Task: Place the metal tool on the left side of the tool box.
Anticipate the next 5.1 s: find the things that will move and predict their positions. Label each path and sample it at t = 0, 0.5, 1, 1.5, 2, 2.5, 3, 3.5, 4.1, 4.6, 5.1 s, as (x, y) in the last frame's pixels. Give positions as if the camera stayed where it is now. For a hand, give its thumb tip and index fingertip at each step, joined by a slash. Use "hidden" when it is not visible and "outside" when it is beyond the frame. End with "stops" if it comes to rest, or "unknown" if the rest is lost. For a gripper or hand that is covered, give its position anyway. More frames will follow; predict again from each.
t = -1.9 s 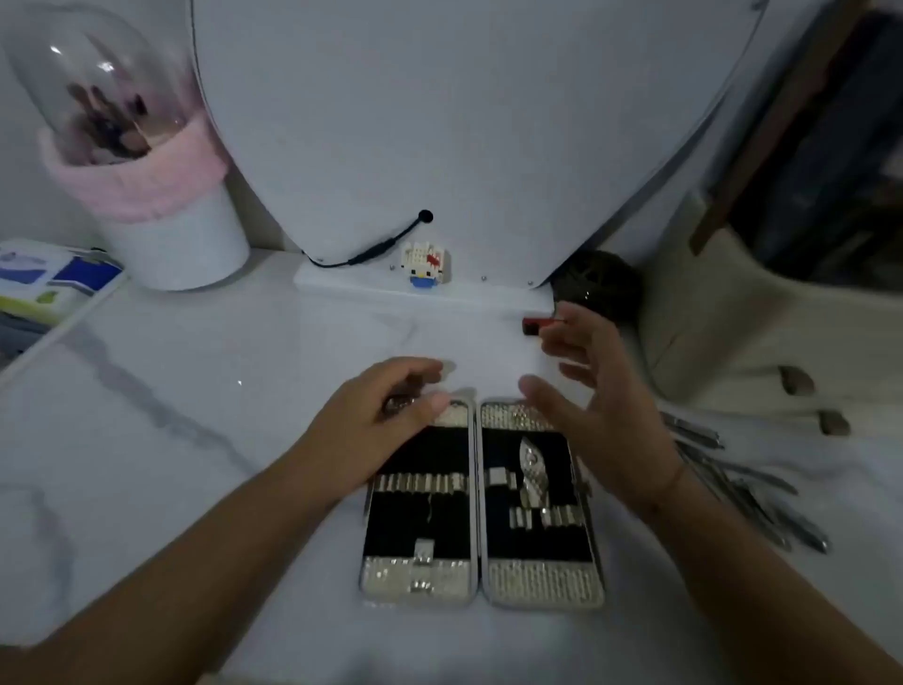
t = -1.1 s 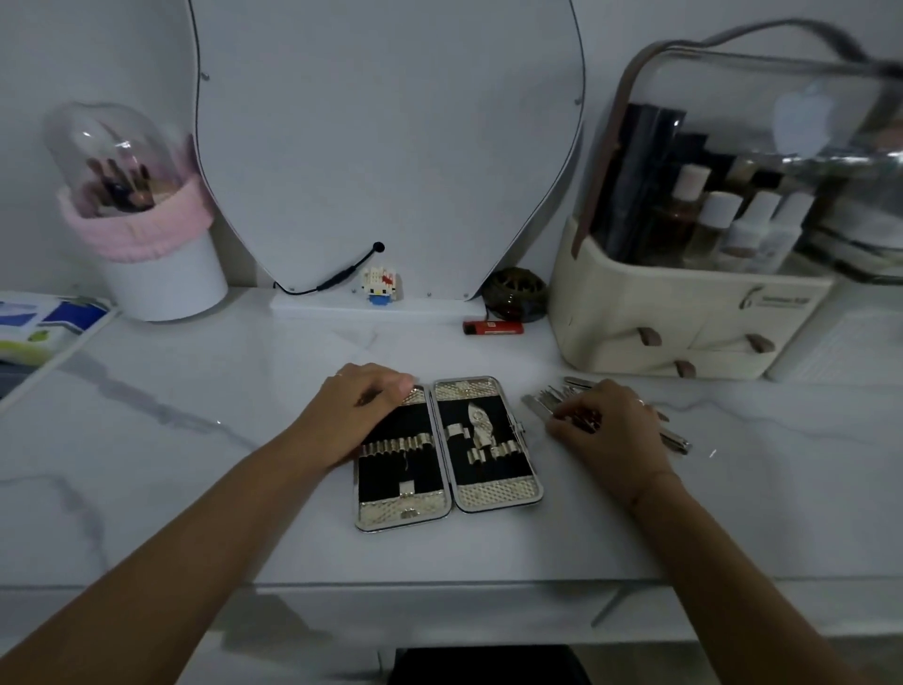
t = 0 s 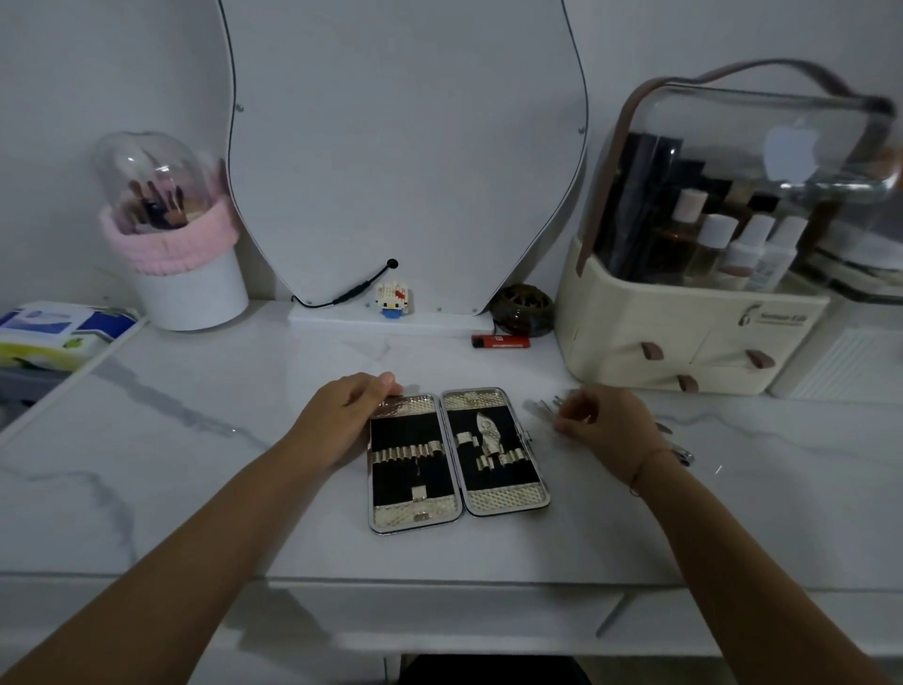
wide gray nail file: (547, 415) (467, 418) (466, 425) (472, 459) stops
long pointed metal file: hidden hidden hidden hidden hidden hidden hidden hidden (514, 388) (442, 397) (436, 430)
left hand: (392, 372)/(404, 392) (378, 371)/(394, 394) (386, 401)/(401, 394) (386, 391)/(402, 396) (389, 391)/(405, 394) (390, 391)/(405, 391) (391, 389)/(407, 392) (389, 389)/(407, 394) (392, 387)/(405, 393) (384, 385)/(402, 393) (383, 382)/(395, 398)
right hand: (552, 421)/(559, 413) (468, 387)/(467, 350) (460, 401)/(450, 378) (463, 419)/(456, 403) (566, 420)/(570, 413) (562, 419)/(572, 422) (568, 407)/(568, 401) (559, 397)/(577, 409) (501, 357)/(497, 351) (448, 348)/(450, 344) (432, 375)/(431, 376)

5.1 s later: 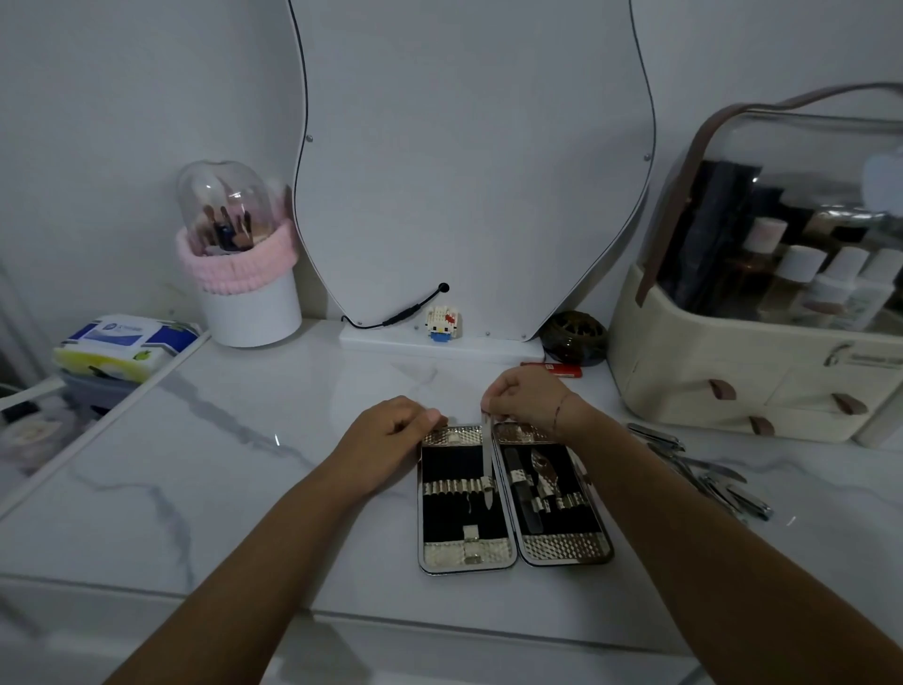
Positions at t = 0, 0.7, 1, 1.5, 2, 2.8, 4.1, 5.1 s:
long pointed metal file: (487, 462) (488, 497) (490, 500) stops
slim metal cuticle tool: hidden hidden hidden hidden (612, 454) (507, 424) (434, 465) (433, 488)
left hand: (434, 409)/(444, 426) (434, 410)/(447, 423) (435, 410)/(446, 425) (435, 409)/(449, 424) (443, 409)/(452, 420) (422, 397)/(434, 420) (412, 387)/(429, 421) (417, 390)/(434, 420)
right hand: (481, 403)/(481, 404) (479, 429)/(479, 426) (476, 438)/(480, 428) (619, 432)/(621, 432) (597, 453)/(606, 457) (505, 410)/(499, 388) (434, 440)/(430, 427) (599, 440)/(603, 440)

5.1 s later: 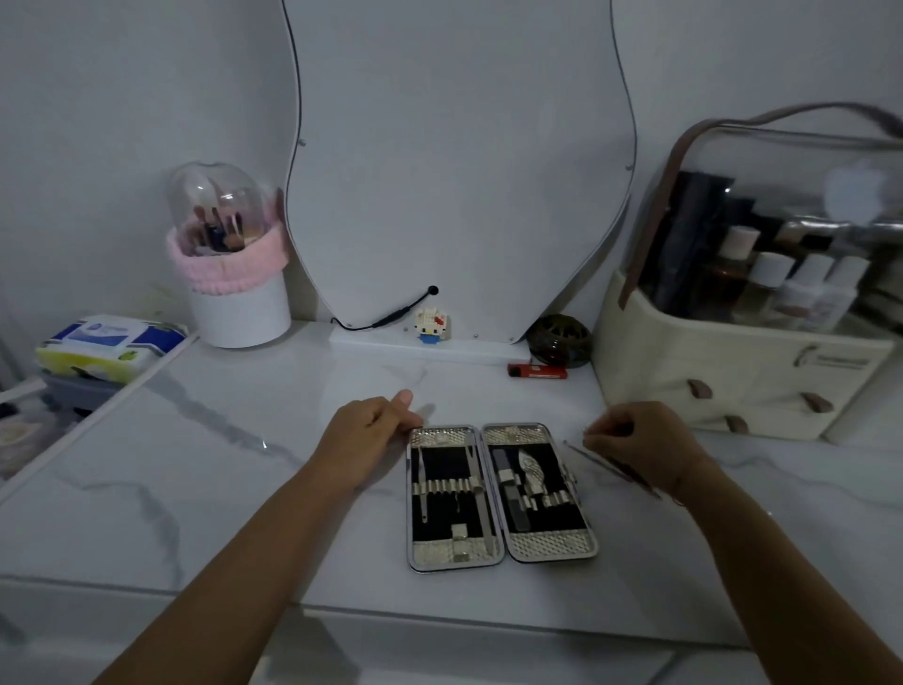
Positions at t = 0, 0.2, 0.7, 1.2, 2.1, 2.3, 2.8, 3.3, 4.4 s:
thin metal ear pick: (597, 460) (587, 456) (586, 428) (512, 436) (561, 468) (561, 471) (568, 495) stops
left hand: (406, 389)/(423, 419) (405, 390)/(423, 417) (405, 389)/(425, 417) (407, 392)/(423, 420) (421, 407)/(436, 422) stops
right hand: (583, 438)/(587, 438) (580, 452)/(586, 452) (575, 417)/(584, 434) (506, 414)/(499, 398) (548, 433)/(548, 423) (545, 432)/(546, 428) (542, 450)/(541, 453) (545, 455)/(543, 455) (590, 435)/(596, 442)

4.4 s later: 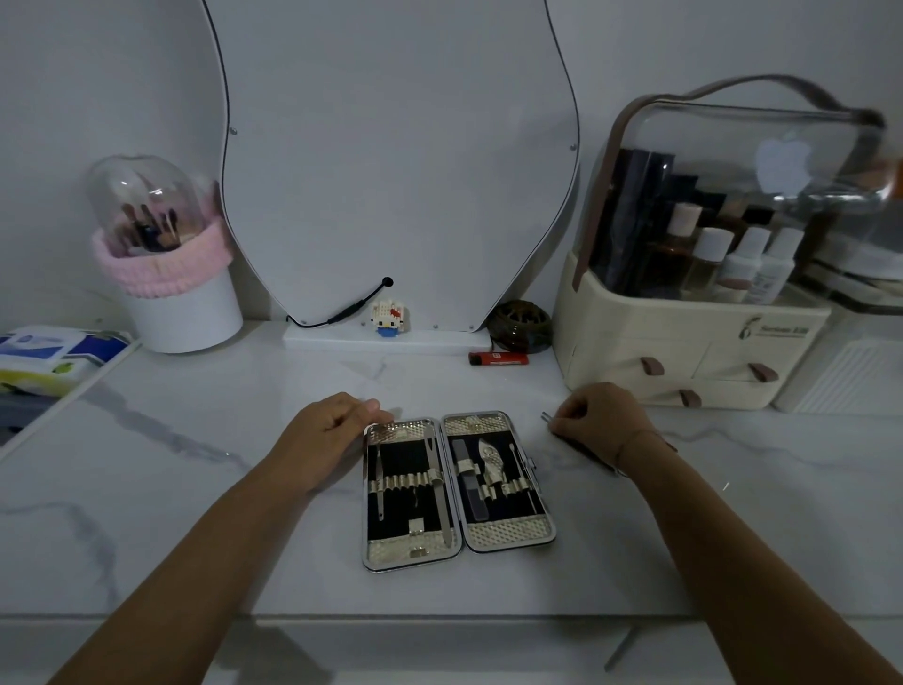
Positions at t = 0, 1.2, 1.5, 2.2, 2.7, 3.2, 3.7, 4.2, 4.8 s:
flat metal cuticle knife: (563, 428) (413, 432) (409, 441) (408, 472) stops
metal cuticle pusher: hidden hidden hidden hidden hidden (566, 439) (568, 441) (557, 407) (381, 449)
left hand: (375, 400)/(395, 419) (375, 396)/(393, 416) (375, 396)/(393, 416) (375, 397)/(393, 417) (374, 396)/(391, 416) (373, 398)/(390, 417) (374, 396)/(390, 418) (373, 396)/(387, 417) (361, 386)/(374, 417)
right hand: (549, 419)/(555, 425) (411, 394)/(414, 387) (409, 398)/(413, 392) (400, 423)/(405, 426) (532, 400)/(536, 406) (568, 431)/(573, 438) (562, 436)/(576, 444) (549, 395)/(544, 384) (383, 418)/(382, 409)

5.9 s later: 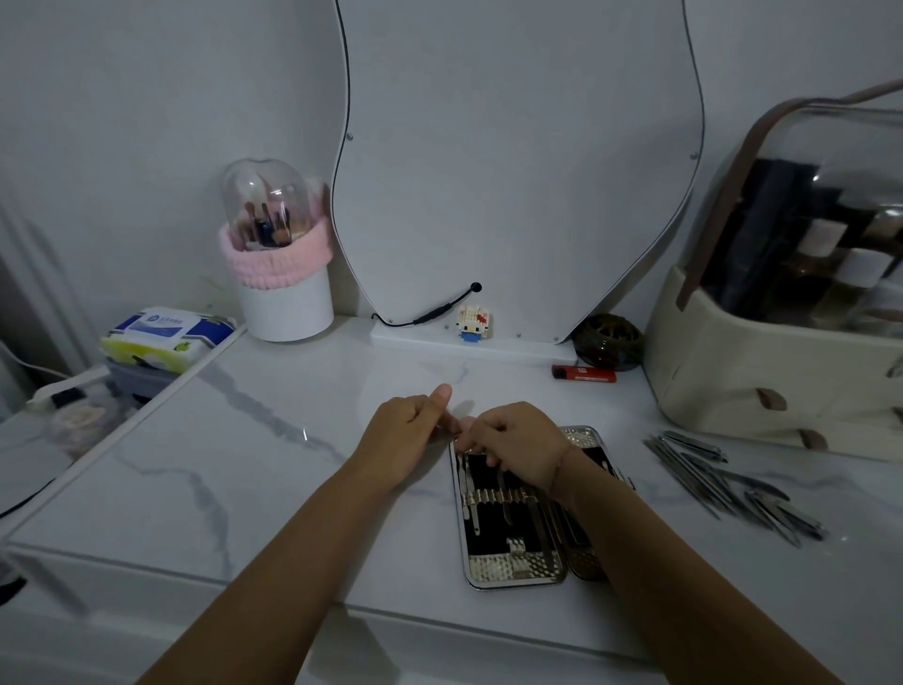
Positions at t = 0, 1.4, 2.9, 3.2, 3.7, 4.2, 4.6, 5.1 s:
thin metal pick: hidden (670, 464) (607, 469) (606, 474) (612, 493) stops
curved-tip metal pick: hidden hidden hidden hidden hidden hidden (678, 465) (674, 439)
left hand: (445, 384)/(460, 426) (453, 390)/(473, 425) (466, 404)/(478, 427) stops
right hand: (462, 413)/(455, 443) (664, 464)/(682, 475) (601, 439)/(593, 433) (596, 440)/(591, 433) (593, 447)/(593, 444) (668, 427)/(666, 426) (681, 461)/(686, 462) (668, 434)/(669, 432)

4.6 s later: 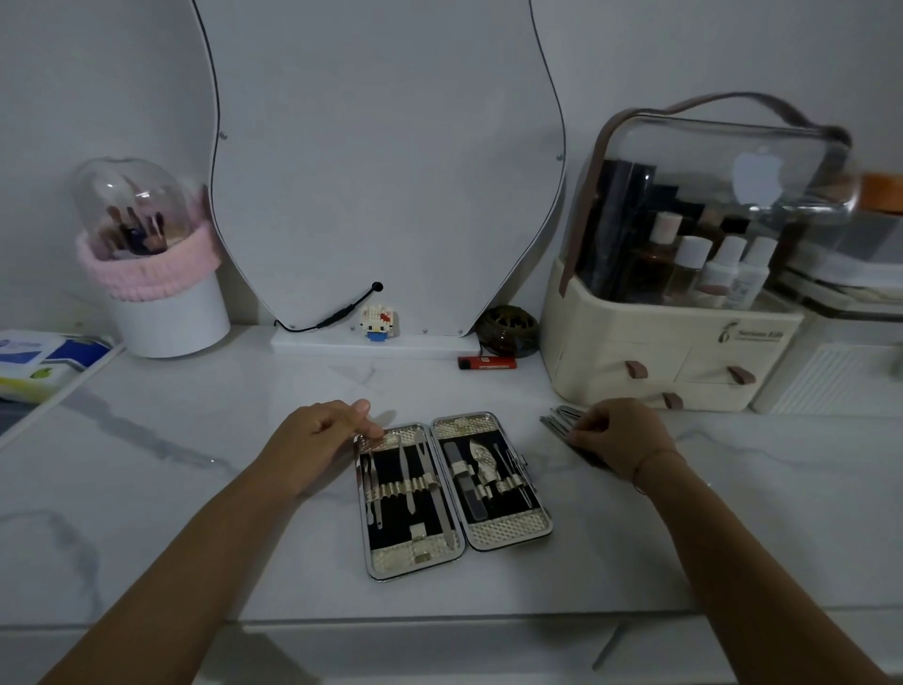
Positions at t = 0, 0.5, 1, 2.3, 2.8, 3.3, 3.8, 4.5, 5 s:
curved-tip metal pick: (569, 436) (560, 413) (437, 425) (410, 456) (415, 478) (418, 487) stops
flat-tipped metal manicure tool: hidden hidden hidden hidden hidden hidden (560, 431) (516, 424) (388, 450)
left hand: (369, 397)/(383, 430) (366, 397)/(380, 428) (365, 398)/(382, 431) (361, 395)/(382, 429) (363, 396)/(382, 429) (360, 394)/(381, 430) (361, 396)/(382, 430) (362, 396)/(381, 431) (352, 388)/(371, 426)
right hand: (569, 432)/(574, 433) (554, 409)/(556, 407) (431, 417)/(425, 389) (399, 421)/(395, 409) (399, 405)/(397, 429) (417, 414)/(410, 428) (559, 429)/(563, 430) (510, 396)/(503, 383) (385, 414)/(388, 407)

